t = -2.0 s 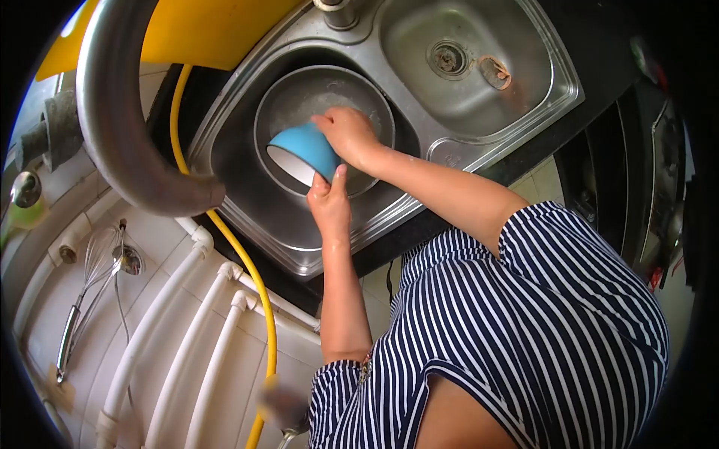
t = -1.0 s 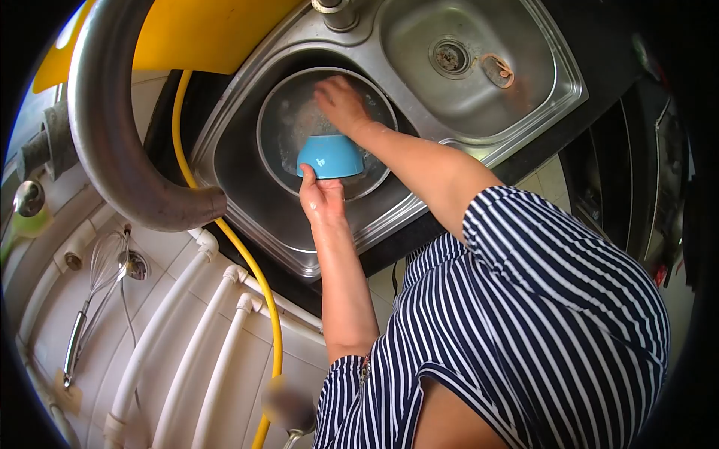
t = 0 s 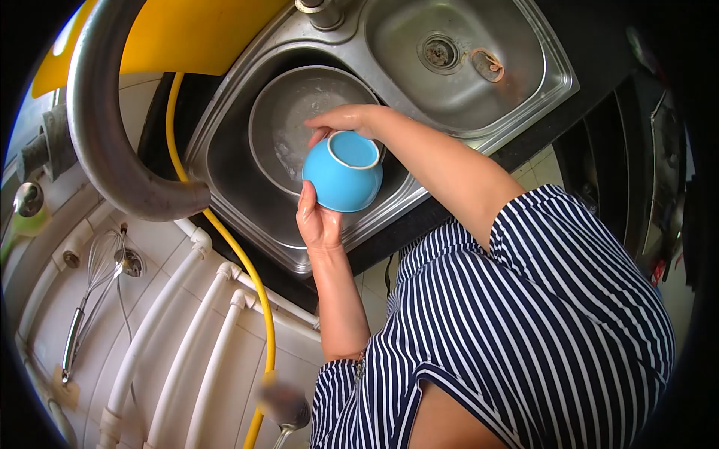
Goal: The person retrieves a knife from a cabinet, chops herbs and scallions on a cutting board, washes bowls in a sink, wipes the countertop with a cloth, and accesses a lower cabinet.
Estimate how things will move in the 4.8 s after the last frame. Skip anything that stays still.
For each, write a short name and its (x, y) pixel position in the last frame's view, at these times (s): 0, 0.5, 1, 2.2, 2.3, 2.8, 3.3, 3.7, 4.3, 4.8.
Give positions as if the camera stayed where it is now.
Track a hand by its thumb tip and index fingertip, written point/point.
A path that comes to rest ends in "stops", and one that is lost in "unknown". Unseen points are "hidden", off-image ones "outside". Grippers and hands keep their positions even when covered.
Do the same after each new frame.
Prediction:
blue bowl with white interior: (343, 172) (330, 138) (320, 141) (300, 148) (303, 145) (325, 164) (303, 130) (302, 133) (306, 130) (311, 134)
left hand: (304, 179)/(317, 159) (334, 146)/(334, 133) (310, 155)/(293, 153) (299, 166)/(300, 157) (298, 165)/(303, 156) (308, 165)/(330, 157) (310, 143)/(311, 136) (313, 158)/(291, 136) (299, 144)/(290, 140) (341, 140)/(338, 124)
right hand: (304, 125)/(311, 148) (329, 109)/(342, 114) (342, 122)/(336, 108) (331, 171)/(326, 166) (322, 178)/(314, 175) (329, 176)/(325, 166) (327, 141)/(307, 126) (332, 149)/(320, 141) (316, 166)/(316, 161) (320, 165)/(314, 160)

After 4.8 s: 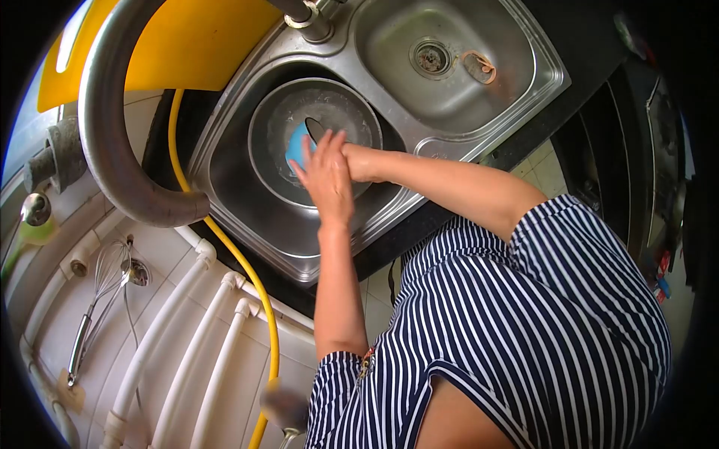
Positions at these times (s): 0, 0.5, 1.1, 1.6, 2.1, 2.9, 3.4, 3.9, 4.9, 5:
blue bowl with white interior: (308, 145) (327, 167) (312, 153) (321, 164) (322, 160) (514, 78) (598, 7) hidden hidden hidden
yellow cleaning cloth: hidden hidden hidden hidden hidden hidden hidden hidden (498, 119) (518, 118)
left hand: (337, 149)/(334, 134) (297, 162)/(318, 151) (287, 174)/(304, 157) (279, 180)/(292, 170) (280, 189)/(292, 179) (294, 150)/(297, 141) (352, 109)/(341, 102) (372, 127)/(357, 119) (540, 149)/(531, 138) (564, 148)/(548, 115)
right hand: (319, 175)/(313, 170) (306, 166)/(310, 164) (340, 169)/(328, 159) (308, 159)/(306, 153) (326, 172)/(320, 163) (535, 85)/(490, 74) (612, 42)/(606, 38) unknown

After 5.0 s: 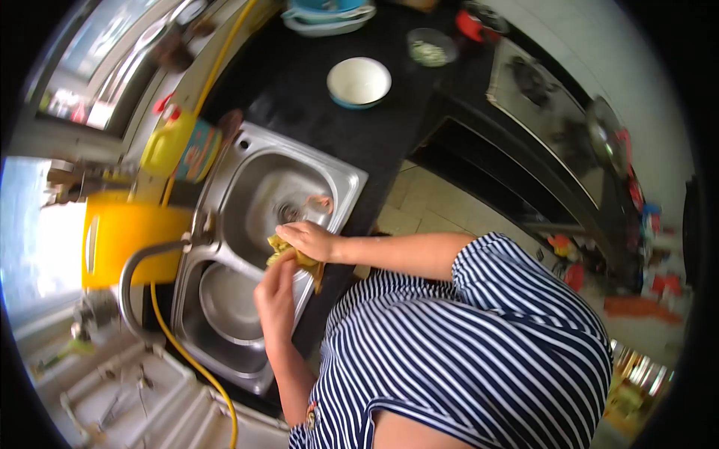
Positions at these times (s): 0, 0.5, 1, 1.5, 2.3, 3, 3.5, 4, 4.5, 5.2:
yellow cleaning cloth: (292, 254) (306, 235) (367, 213) (384, 156) (287, 51) (312, 103) (294, 73) (294, 73) hidden hidden
left hand: (292, 266)/(282, 252) (251, 248)/(263, 227) (422, 194)/(408, 158) (393, 157)/(382, 147) (306, 61)/(302, 50) (332, 126)/(328, 107) (288, 46)/(280, 28) (508, 238)/(505, 231) (558, 267)/(555, 260) (594, 297)/(591, 295)
right hand: (279, 232)/(274, 242) (298, 292)/(249, 295) (426, 237)/(407, 236) (488, 216)/(482, 210) (493, 257)/(492, 256) (485, 223)/(483, 223) (479, 260)/(478, 258) (508, 301)/(500, 297) (517, 324)/(512, 325) (554, 336)/(550, 336)

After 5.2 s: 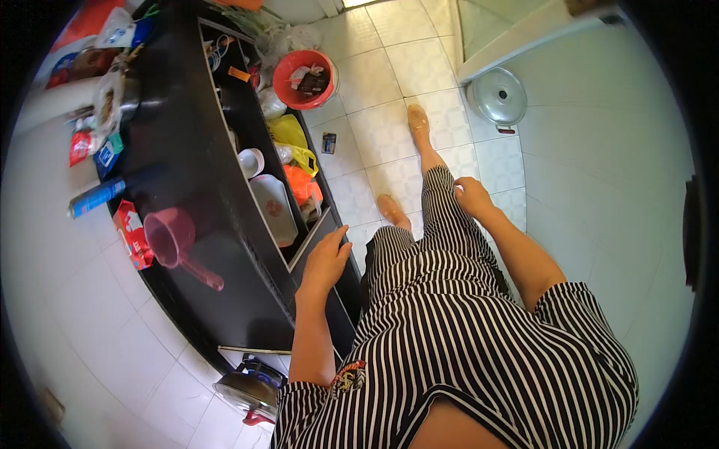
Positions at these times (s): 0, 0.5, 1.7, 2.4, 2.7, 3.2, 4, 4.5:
left hand: (348, 246)/(343, 229) (345, 175)/(340, 174) (387, 176)/(375, 171) stops
right hand: (455, 187)/(457, 184) (429, 164)/(433, 145) (431, 156)/(433, 145) (432, 173)/(433, 160) (432, 172)/(433, 161) (431, 176)/(432, 163) stops

